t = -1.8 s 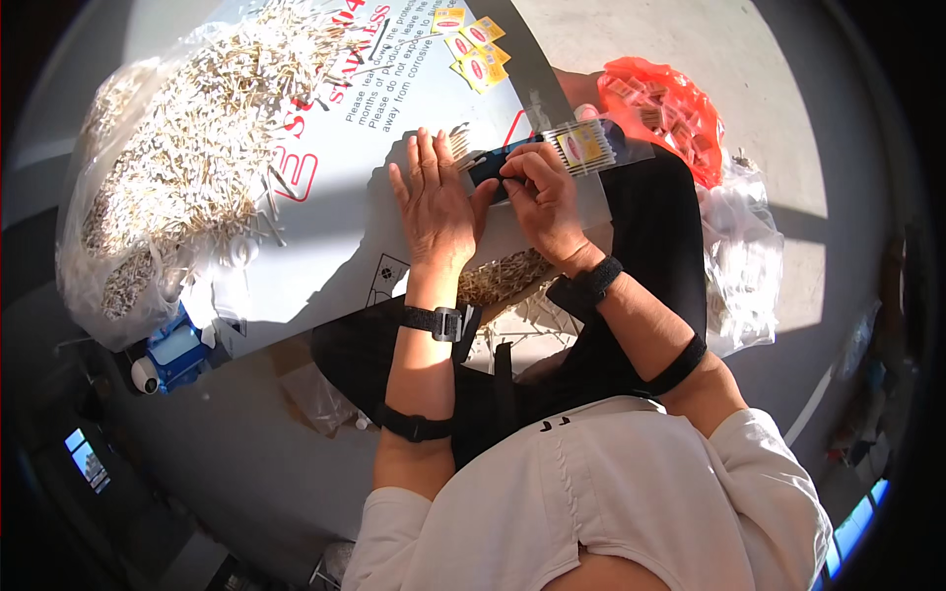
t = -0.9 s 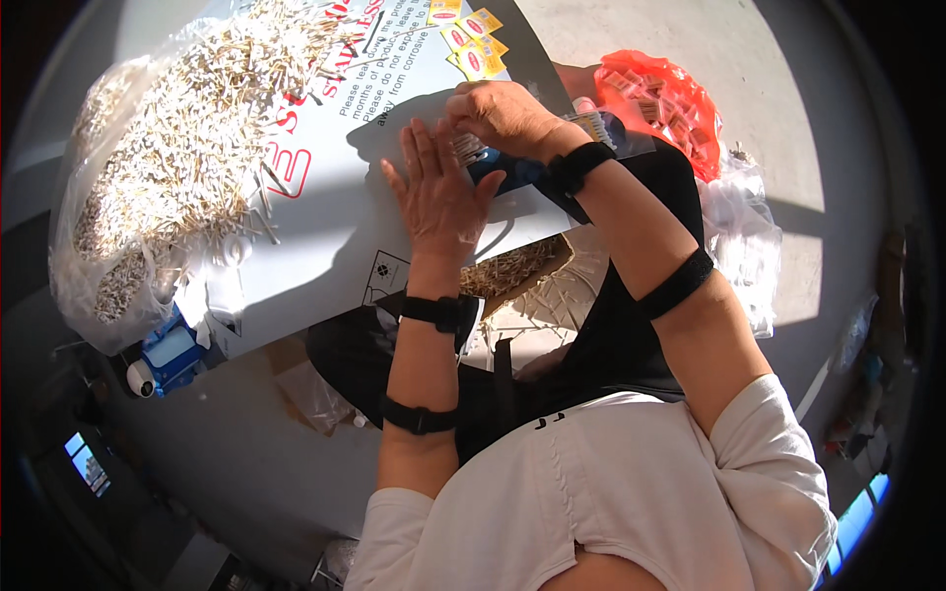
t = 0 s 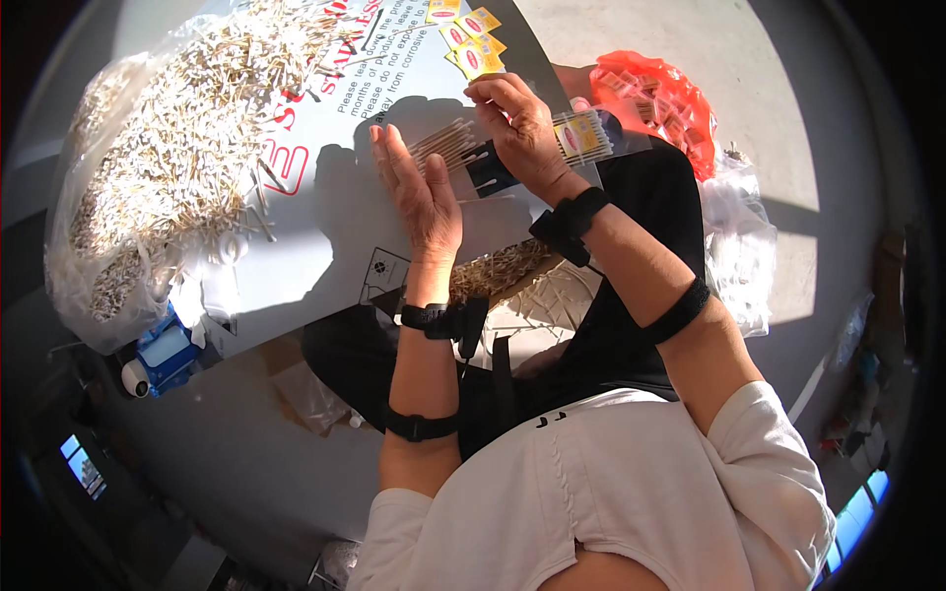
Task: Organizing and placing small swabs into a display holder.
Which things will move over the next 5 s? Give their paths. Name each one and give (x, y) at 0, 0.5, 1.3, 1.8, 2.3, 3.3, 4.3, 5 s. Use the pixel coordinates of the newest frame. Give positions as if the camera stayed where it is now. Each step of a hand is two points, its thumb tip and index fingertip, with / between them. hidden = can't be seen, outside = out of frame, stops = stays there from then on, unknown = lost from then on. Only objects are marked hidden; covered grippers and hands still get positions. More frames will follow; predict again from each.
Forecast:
row of cotton swabs: (443, 145) (446, 150) (443, 149) (443, 149) (443, 149) (450, 162) (461, 163) (463, 161)
single cotton swab: hidden hidden hidden (265, 173) (424, 117) hidden hidden hidden
left hand: (441, 151)/(388, 125) (438, 179)/(408, 153) (356, 210)/(344, 189) (288, 179)/(287, 192) (398, 127)/(400, 124) (397, 144)/(382, 119) (458, 159)/(401, 128) (460, 200)/(424, 126)
right hand: (481, 105)/(468, 98) (492, 125)/(488, 112) (523, 231)/(527, 223) (518, 234)/(522, 226) (510, 220)/(514, 213) (473, 115)/(463, 87) (502, 116)/(489, 97) (519, 117)/(506, 91)

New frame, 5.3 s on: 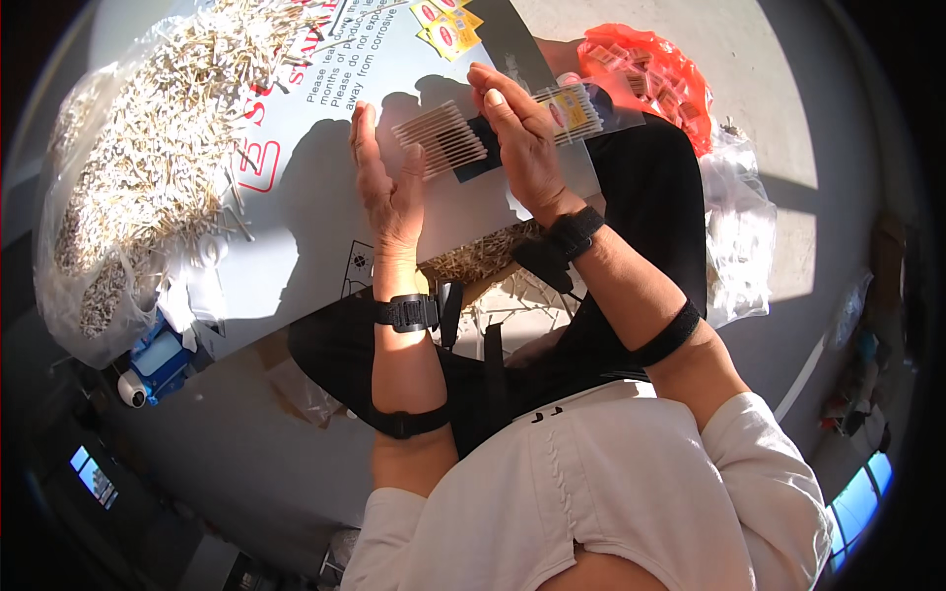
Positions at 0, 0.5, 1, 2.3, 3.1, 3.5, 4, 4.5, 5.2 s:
row of cotton swabs: (439, 140) (445, 139) (454, 137) (453, 136) (453, 137) (453, 137) stops
left hand: (425, 146)/(367, 105) (401, 131)/(368, 103) (489, 180)/(428, 116) (494, 175)/(426, 116) unknown
right hand: (487, 95)/(471, 71) (476, 88)/(460, 70) (491, 150)/(494, 148) (493, 152)/(496, 141) (493, 154)/(492, 145) (490, 149)/(488, 138) (482, 128)/(477, 119) (477, 120)/(474, 112) (470, 111)/(465, 104)

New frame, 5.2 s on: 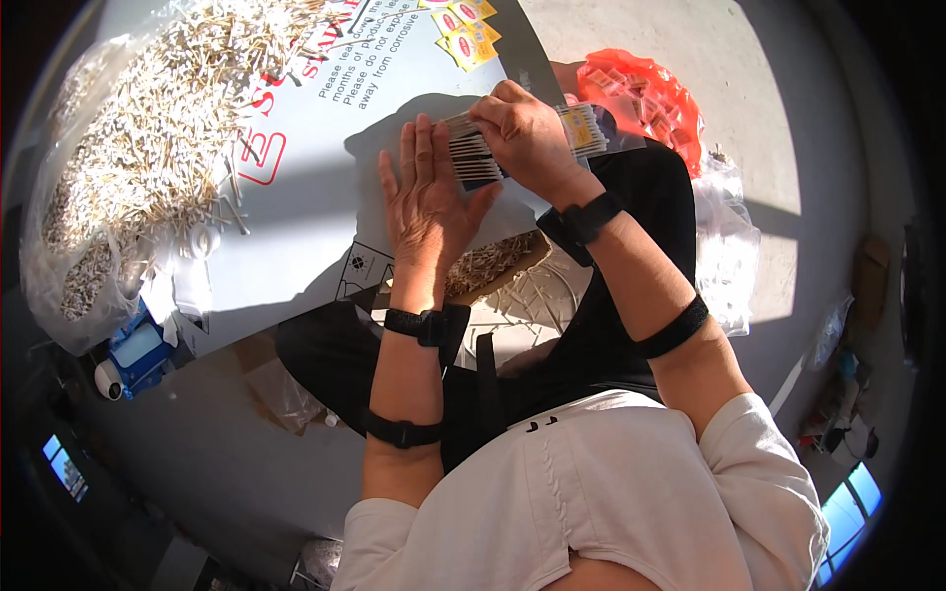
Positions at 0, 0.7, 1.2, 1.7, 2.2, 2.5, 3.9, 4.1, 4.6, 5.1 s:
row of cotton swabs: (464, 152) (462, 158) (471, 155) (514, 140) (526, 134) (519, 142) (519, 146) (521, 147) (521, 152) (527, 143)
left hand: (495, 188)/(437, 124) (482, 180)/(434, 129) (496, 181)/(445, 130) (541, 166)/(484, 116) (534, 150)/(497, 98) (495, 114)/(494, 102) (502, 108)/(502, 111) (502, 110)/(503, 112) (506, 113)/(507, 113) (545, 170)/(512, 99)
right hand: (479, 122)/(475, 115) (489, 162)/(456, 118) (527, 151)/(512, 103) (546, 150)/(548, 97) (626, 104)/(629, 88) (592, 110)/(586, 118) (586, 109)/(584, 118) (572, 110)/(570, 116) stops

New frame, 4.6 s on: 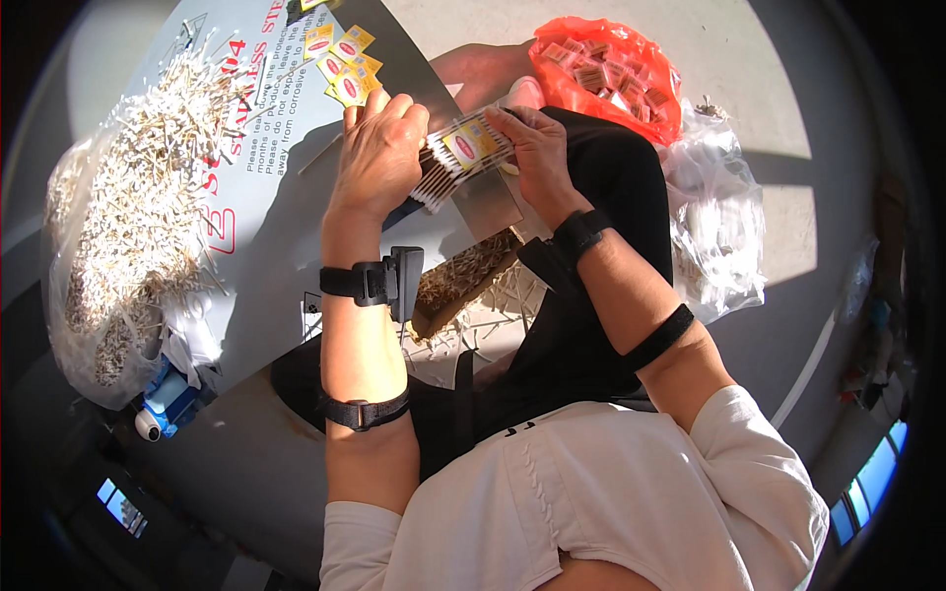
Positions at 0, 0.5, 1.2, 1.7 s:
row of cotton swabs: (440, 171) (442, 162) (452, 155) (451, 153)
left hand: (416, 136)/(416, 137) (469, 184)/(414, 122) (412, 137)/(387, 104) (386, 166)/(367, 125)

